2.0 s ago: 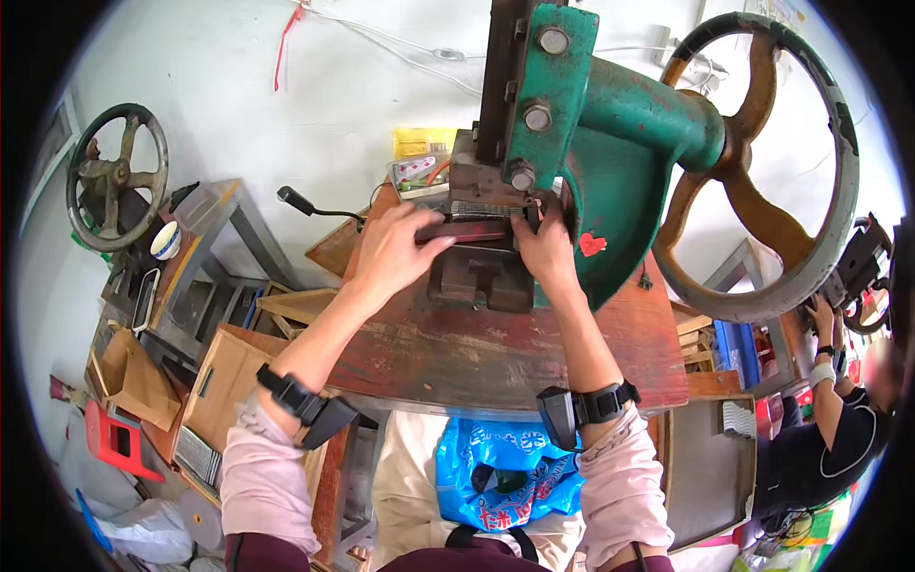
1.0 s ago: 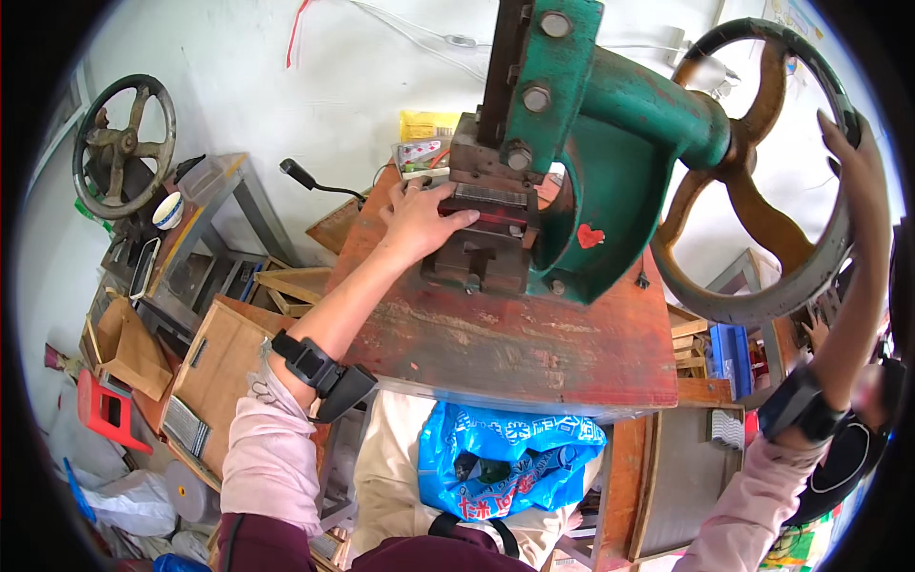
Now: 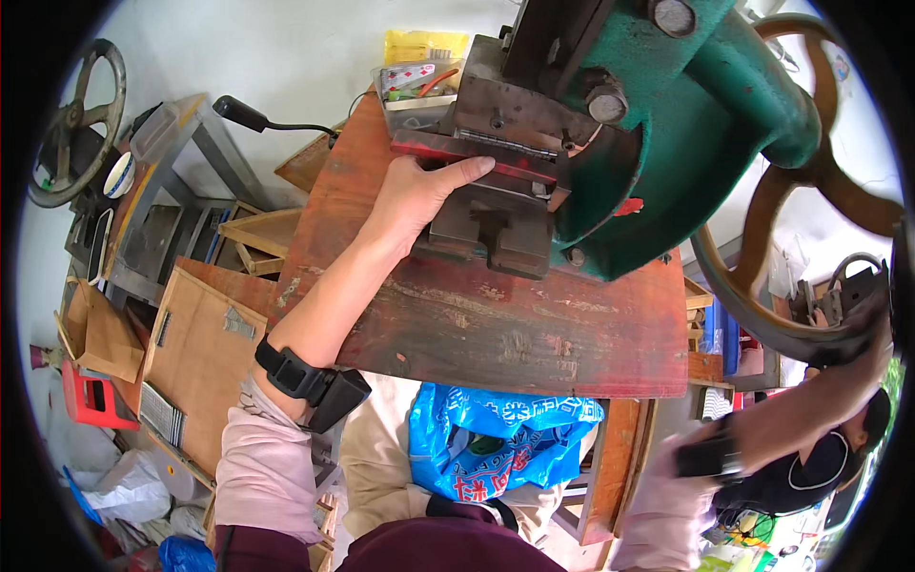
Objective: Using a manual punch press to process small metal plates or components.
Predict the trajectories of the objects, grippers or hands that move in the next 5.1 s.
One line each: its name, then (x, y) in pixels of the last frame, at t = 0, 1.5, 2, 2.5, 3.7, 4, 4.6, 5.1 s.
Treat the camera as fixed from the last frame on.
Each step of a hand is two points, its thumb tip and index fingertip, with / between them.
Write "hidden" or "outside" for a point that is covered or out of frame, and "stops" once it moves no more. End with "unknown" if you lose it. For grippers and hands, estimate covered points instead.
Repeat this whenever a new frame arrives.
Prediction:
large spoked press handwheel: (812, 179) hidden hidden (827, 179) (824, 199) stops
flat red bar: (475, 159) (423, 319) stops
stack of thin metal strips: (505, 143) (505, 143) (512, 160) (480, 168) (507, 468) (529, 464) (465, 452) hidden
left hand: (490, 164)/(472, 155) (408, 285)/(394, 194) (480, 196)/(457, 122) (453, 189)/(427, 159) (450, 420)/(431, 421) (460, 427)/(450, 426) (285, 422)/(269, 405) (189, 423)/(171, 413)

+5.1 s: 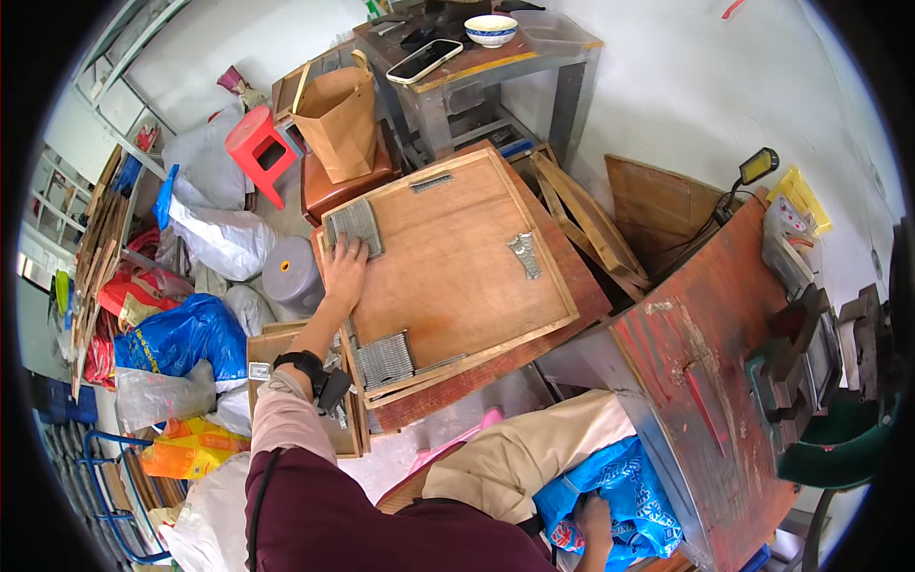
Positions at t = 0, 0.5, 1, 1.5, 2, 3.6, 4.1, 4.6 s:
flat red bar: (706, 406) (706, 406) (706, 406) (706, 406) (706, 406) (808, 355) (804, 351) (802, 342)
stack of thin metal strips: (352, 246) (372, 259) (694, 453) (720, 480) (733, 483) (820, 341) stops
left hand: (370, 264)/(363, 241) (381, 285)/(367, 264) (661, 460)/(693, 429) (690, 478)/(734, 454) (707, 475)/(753, 455) (798, 344)/(806, 293) (802, 345)/(804, 296) (806, 336)/(786, 290)
right hand: (578, 499)/(585, 497) (573, 495)/(579, 494) (687, 502)/(745, 480) (702, 496)/(742, 472) (715, 497)/(761, 473) (773, 474)/(797, 454) unknown

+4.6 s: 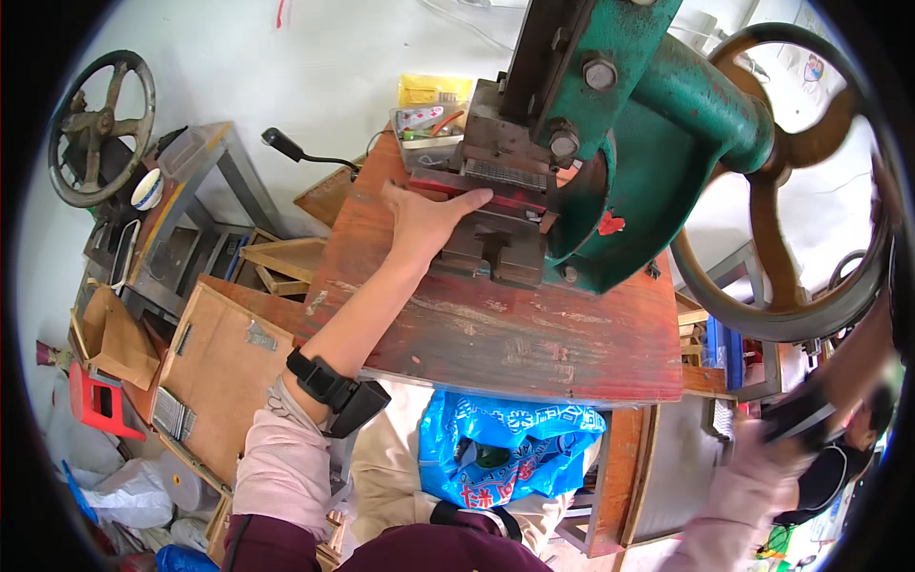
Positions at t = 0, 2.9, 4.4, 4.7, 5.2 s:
flat red bar: (479, 196) (415, 325) stops
stack of thin metal strips: (505, 174) (485, 190) (490, 419) (497, 428) (501, 420)
left hand: (478, 188)/(436, 176) (487, 217)/(463, 181) (484, 429)/(476, 421) (495, 438)/(486, 428) (501, 431)/(494, 421)

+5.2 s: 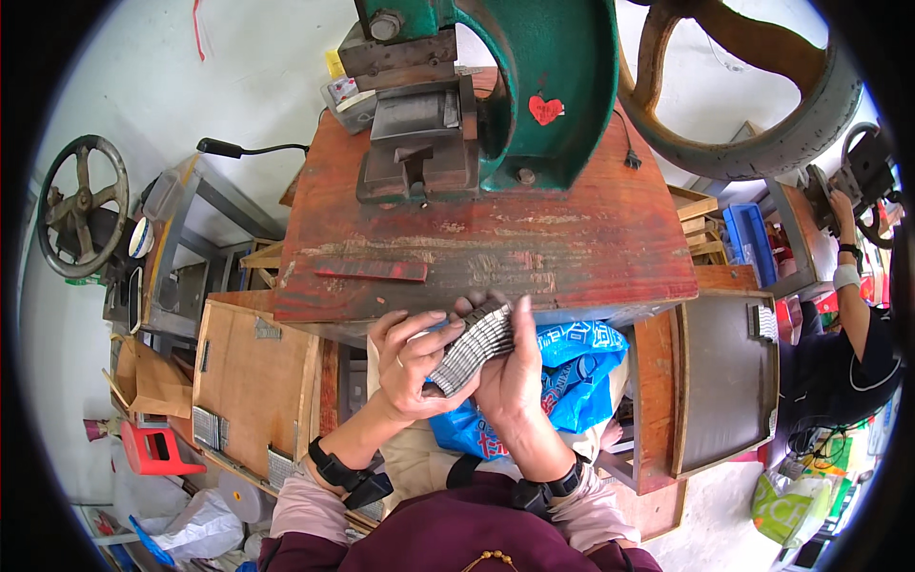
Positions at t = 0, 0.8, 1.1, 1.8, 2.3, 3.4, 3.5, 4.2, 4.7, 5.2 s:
stack of thin metal strips: (470, 347) (493, 400) (517, 395) hidden hidden hidden hidden hidden hidden hidden
stack of thin metal strips: hidden hidden hidden (214, 433) (214, 432) (234, 402) (238, 393) (498, 264) (416, 114) (419, 106)
left hand: (477, 360)/(452, 347) (381, 399)/(361, 383) (242, 434)/(227, 430) (227, 433)/(213, 426) (222, 433)/(208, 423) (240, 411)/(233, 396) (245, 406)/(237, 386) (469, 289)/(475, 245) (400, 136)/(338, 81) (360, 279)/(357, 236)
right hand: (522, 304)/(490, 289) (473, 402)/(492, 361) (513, 396)/(511, 373) (476, 375)/(482, 368) (478, 377)/(483, 368) (470, 366)/(471, 351) (471, 363)/(470, 344) (504, 288)/(505, 234) (439, 133)/(488, 72) (455, 100)/(483, 63)

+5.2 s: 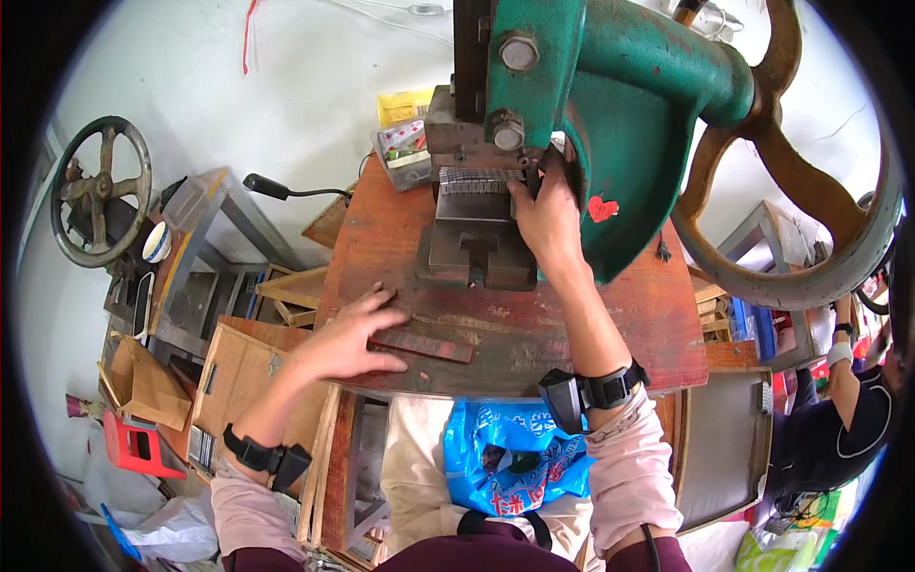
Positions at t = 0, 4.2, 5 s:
large spoked press handwheel: (779, 136) (788, 130) (768, 152)
stack of thin metal strips: (480, 182) (485, 188) (485, 408)
left hand: (401, 347)/(401, 302) (476, 208)/(448, 177) (477, 423)/(455, 423)
right hand: (516, 182)/(548, 148) (862, 190)/(876, 162) (534, 391)/(525, 361)

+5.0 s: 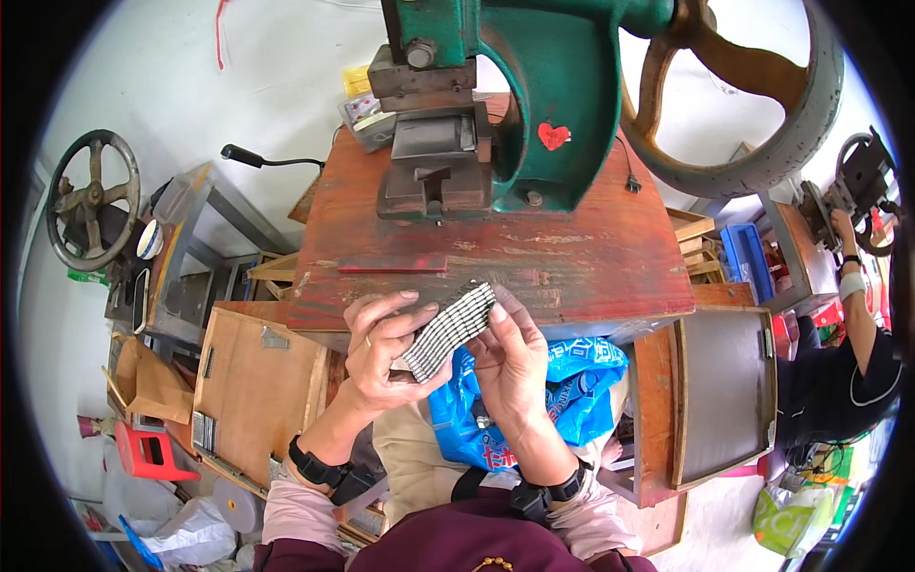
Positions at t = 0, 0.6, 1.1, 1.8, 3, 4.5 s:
stack of thin metal strips: (448, 332) (474, 399) hidden hidden hidden hidden
stack of thin metal strips: hidden hidden (206, 433) (212, 430) (473, 282) (441, 122)
left hand: (443, 350)/(413, 342) (474, 425)/(456, 394) (232, 437)/(212, 432) (226, 437)/(208, 431) (453, 309)/(448, 271) (393, 174)/(380, 157)
right hand: (496, 310)/(489, 286) (505, 353)/(493, 347) (517, 376)/(517, 366) (455, 389)/(457, 382) (493, 303)/(489, 245) (483, 129)/(500, 93)

